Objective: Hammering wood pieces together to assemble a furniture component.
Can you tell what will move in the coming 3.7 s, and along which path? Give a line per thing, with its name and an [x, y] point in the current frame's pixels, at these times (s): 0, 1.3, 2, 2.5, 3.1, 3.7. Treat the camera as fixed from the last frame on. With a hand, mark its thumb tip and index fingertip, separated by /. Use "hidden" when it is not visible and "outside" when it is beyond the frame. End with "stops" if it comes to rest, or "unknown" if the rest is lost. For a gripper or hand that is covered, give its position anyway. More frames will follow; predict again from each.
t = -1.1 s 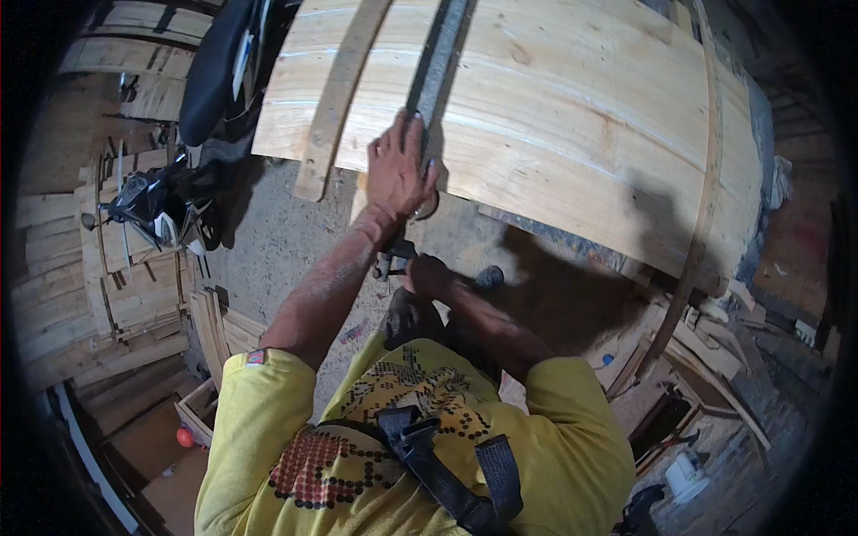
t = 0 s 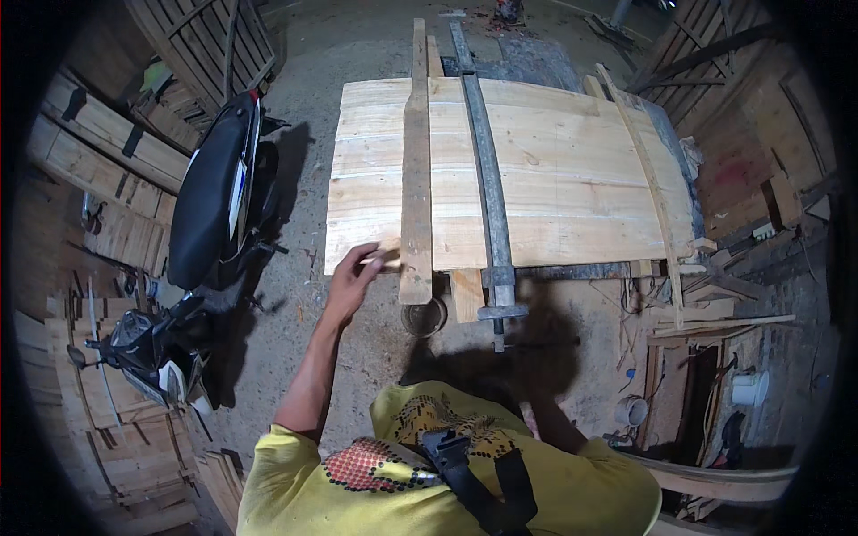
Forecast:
long metal bar clamp: [489, 185] [528, 134] [706, 166] [683, 175] [663, 164] [675, 132]
left hand: [380, 261]/[378, 246] [534, 160]/[512, 155] [711, 183]/[682, 166] [683, 200]/[667, 183] [663, 192]/[655, 192] [495, 254]/[495, 258]
right hand: [507, 344]/[515, 333] [557, 307]/[567, 289] [711, 297]/[712, 286] [682, 284]/[683, 279] [669, 287]/[670, 283] [647, 175]/[648, 166]

